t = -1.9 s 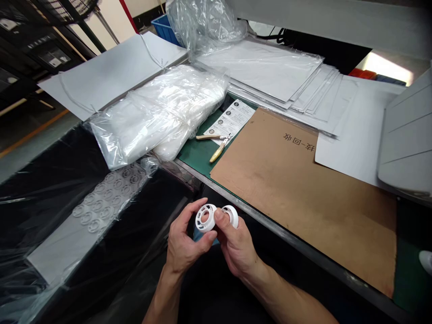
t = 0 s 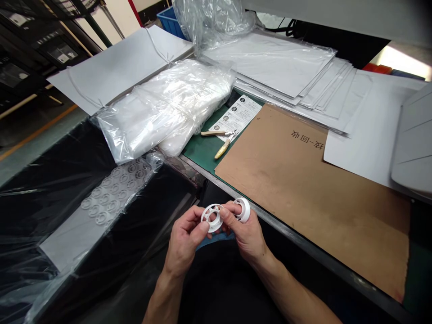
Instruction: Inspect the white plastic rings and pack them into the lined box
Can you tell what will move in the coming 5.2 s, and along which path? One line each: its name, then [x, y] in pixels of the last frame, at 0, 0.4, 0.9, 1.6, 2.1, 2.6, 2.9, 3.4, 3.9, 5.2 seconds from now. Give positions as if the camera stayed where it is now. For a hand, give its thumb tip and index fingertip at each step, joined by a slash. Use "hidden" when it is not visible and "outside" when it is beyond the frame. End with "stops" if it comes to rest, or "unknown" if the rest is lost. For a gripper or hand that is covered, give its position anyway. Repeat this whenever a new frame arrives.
white plastic ring: [212, 218] [213, 215] [211, 217] [209, 218] [209, 217] [208, 217] [211, 220] [211, 226] [213, 227] [221, 225]
white plastic ring: [242, 210] [245, 214] [245, 216] [245, 227] [245, 228] [245, 230] [243, 231] [245, 233] [248, 231] [256, 223]
left hand: [211, 220]/[212, 224] [206, 211]/[213, 211] [205, 216]/[213, 217] [212, 218]/[212, 213] [218, 218]/[212, 207] [216, 219]/[211, 199] [215, 223]/[217, 219] [211, 231]/[216, 225] [210, 231]/[219, 229] [220, 229]/[227, 228]
right hand: [219, 209]/[212, 218] [218, 217]/[216, 211] [218, 217]/[215, 213] [219, 222]/[215, 214] [221, 222]/[217, 215] [221, 223]/[216, 215] [221, 223]/[214, 218] [222, 227]/[216, 222] [225, 226]/[217, 219] [230, 224]/[224, 217]

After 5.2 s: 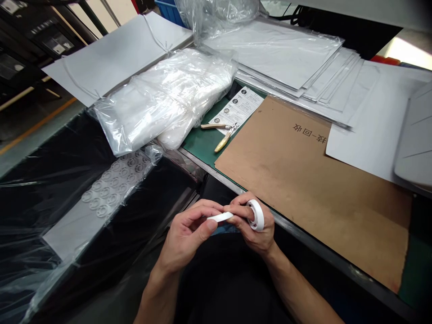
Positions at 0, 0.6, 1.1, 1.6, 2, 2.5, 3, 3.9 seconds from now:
white plastic ring: [255, 215] [251, 206] [247, 205] [247, 205] [254, 206] [257, 217] [261, 212] [262, 216]
left hand: [218, 220]/[226, 220] [217, 227]/[227, 221] [222, 222]/[221, 223] [225, 226]/[221, 224] [225, 220]/[223, 225] [221, 224]/[224, 224] [220, 226]/[232, 221] [222, 228]/[230, 225]

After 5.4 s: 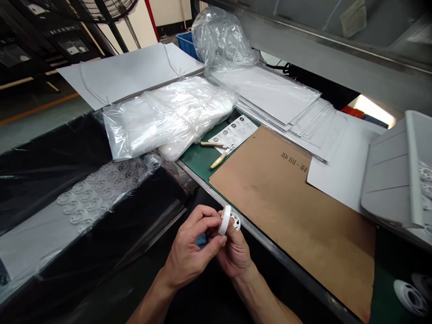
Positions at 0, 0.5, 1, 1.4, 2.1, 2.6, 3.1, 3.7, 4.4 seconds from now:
white plastic ring: [225, 220] [222, 223] [219, 227] [211, 235] [213, 239] [219, 239] [223, 239] [225, 244] [218, 251]
white plastic ring: [234, 221] [232, 222] [228, 226] [243, 229] [248, 235] [251, 230] [252, 229] [252, 229] [261, 243]
left hand: [224, 236]/[228, 232] [226, 237]/[226, 233] [220, 236]/[221, 240] [218, 241]/[214, 247] [210, 251]/[217, 253] [213, 249]/[227, 249] [220, 257]/[230, 249] [219, 266]/[231, 256] [221, 268]/[222, 235]
right hand: [229, 217]/[222, 226] [225, 220]/[218, 224] [222, 227]/[213, 228] [217, 230]/[217, 223] [222, 234]/[220, 230] [226, 233]/[226, 228] [230, 235]/[230, 227] [236, 241]/[234, 234] [232, 248]/[230, 252]

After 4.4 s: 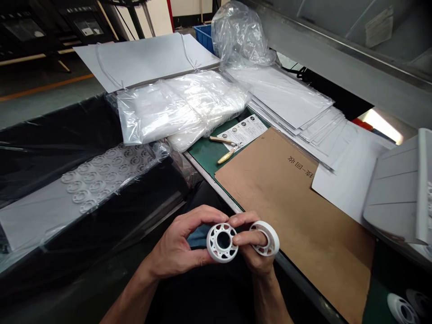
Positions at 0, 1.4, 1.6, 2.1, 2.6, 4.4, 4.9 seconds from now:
white plastic ring: [223, 242] [216, 218] [220, 221] [218, 221] [213, 222] [28, 208] [44, 198]
white plastic ring: [265, 238] [232, 216] [238, 216] [246, 219] [246, 223] hidden hidden
left hand: [224, 259]/[228, 227] [223, 237]/[218, 227] [216, 235]/[222, 228] [202, 226]/[212, 213] [204, 227]/[205, 224] [30, 207]/[24, 213] [57, 203]/[54, 198]
right hand: [235, 241]/[235, 244] [215, 218]/[207, 219] [218, 221]/[216, 208] [221, 220]/[222, 208] [218, 232]/[220, 223] unknown

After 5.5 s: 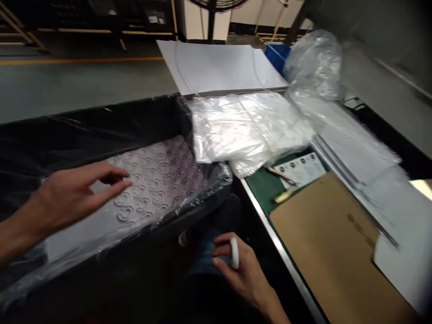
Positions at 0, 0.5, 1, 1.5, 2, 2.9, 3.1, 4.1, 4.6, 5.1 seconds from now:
white plastic ring: [234, 253] outside [299, 284] [298, 290] [294, 284] [294, 283] [295, 281] [290, 278] [293, 282] [289, 275]
left hand: [131, 186]/[131, 180] outside [309, 298]/[302, 301] [312, 307]/[296, 299] [308, 307]/[289, 287] [297, 306]/[288, 280] [295, 299]/[285, 260] [288, 289]/[275, 248] [291, 290]/[284, 254] [288, 293]/[277, 249]
right hand: [216, 263]/[212, 260] outside [303, 283]/[277, 273] [304, 280]/[278, 293] [304, 280]/[280, 293] [312, 285]/[286, 283] [318, 284]/[289, 291] [305, 294]/[293, 296] [300, 306]/[298, 291] [306, 284]/[291, 290]

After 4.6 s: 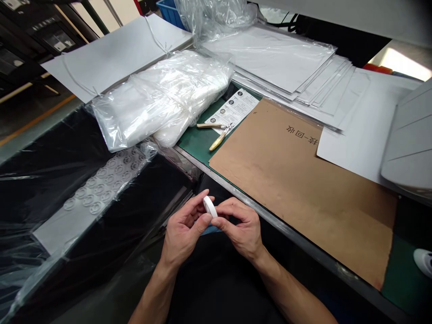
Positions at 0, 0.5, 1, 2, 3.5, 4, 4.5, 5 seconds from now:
white plastic ring: [210, 208] [213, 204] [208, 208] [213, 211] [208, 218] [209, 217] [210, 215] [214, 214]
left hand: [210, 214]/[208, 192] [213, 217]/[206, 191] [205, 209]/[209, 216] [213, 225]/[215, 219] [213, 222]/[211, 227] [212, 225]/[209, 233] [214, 223]/[212, 222] [216, 231]/[213, 202]
right hand: [210, 220]/[209, 212] [221, 204]/[215, 215] [217, 207]/[218, 226] [219, 206]/[212, 221] [215, 211]/[209, 226] [218, 210]/[206, 203] [213, 216]/[208, 213] [221, 207]/[211, 217]

